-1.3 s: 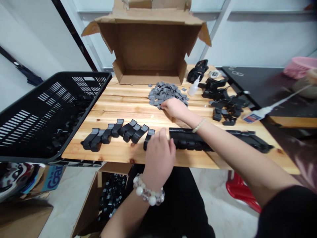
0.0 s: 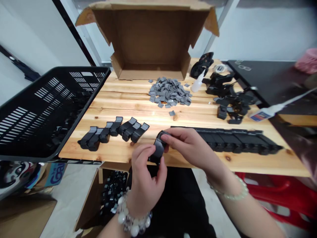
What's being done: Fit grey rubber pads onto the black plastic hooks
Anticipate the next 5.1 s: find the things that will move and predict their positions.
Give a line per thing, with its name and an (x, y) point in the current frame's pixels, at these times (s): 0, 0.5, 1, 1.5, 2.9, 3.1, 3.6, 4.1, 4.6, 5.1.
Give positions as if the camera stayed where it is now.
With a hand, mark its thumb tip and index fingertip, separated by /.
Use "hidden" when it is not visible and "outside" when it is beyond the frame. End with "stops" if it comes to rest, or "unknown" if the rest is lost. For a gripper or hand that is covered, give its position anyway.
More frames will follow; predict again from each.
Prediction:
black plastic hook with grey pad: (158, 148) (165, 150) (167, 152) (165, 153) (150, 142) (146, 140) (146, 136) stops
black plastic hook: (176, 131) (176, 131) (176, 131) (176, 131) (176, 131) (176, 131) (176, 131) (165, 136) (165, 144) (165, 147)
grey rubber pad: (172, 114) (172, 114) (172, 114) (172, 114) (172, 114) (172, 114) (172, 113) (179, 134) (181, 154) (179, 157)
left hand: (159, 158)/(155, 145) (164, 162)/(164, 149) (166, 163)/(165, 151) (166, 165)/(163, 152) (151, 149)/(147, 138) (146, 143)/(144, 133) (172, 141)/(171, 136) (163, 140)/(160, 130) (170, 156)/(161, 137) (169, 160)/(160, 140)
right hand: (161, 137)/(163, 148) (170, 139)/(170, 149) (166, 140)/(169, 154) (166, 141)/(170, 155) (169, 131)/(166, 124) (176, 117)/(172, 116) (173, 115)/(171, 114) (181, 134)/(183, 131) (181, 154)/(189, 147) (181, 158)/(189, 152)

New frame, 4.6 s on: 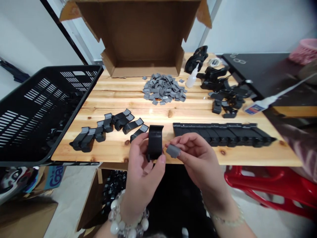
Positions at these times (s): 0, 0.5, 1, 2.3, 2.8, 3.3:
black plastic hook: (155, 142) (155, 145) (156, 147) (165, 153) (167, 155) (167, 158)
grey rubber pad: (173, 151) (171, 155) (170, 153) (168, 145) (170, 146) hidden
left hand: (162, 153)/(152, 135) (162, 157)/(152, 138) (165, 159)/(155, 140) (166, 161)/(167, 146) (168, 162)/(169, 148) (166, 163)/(168, 150)
right hand: (173, 151)/(181, 144) (173, 155)/(181, 149) (174, 160)/(178, 148) (174, 145)/(174, 147) (173, 145)/(179, 136) (167, 148)/(166, 155)

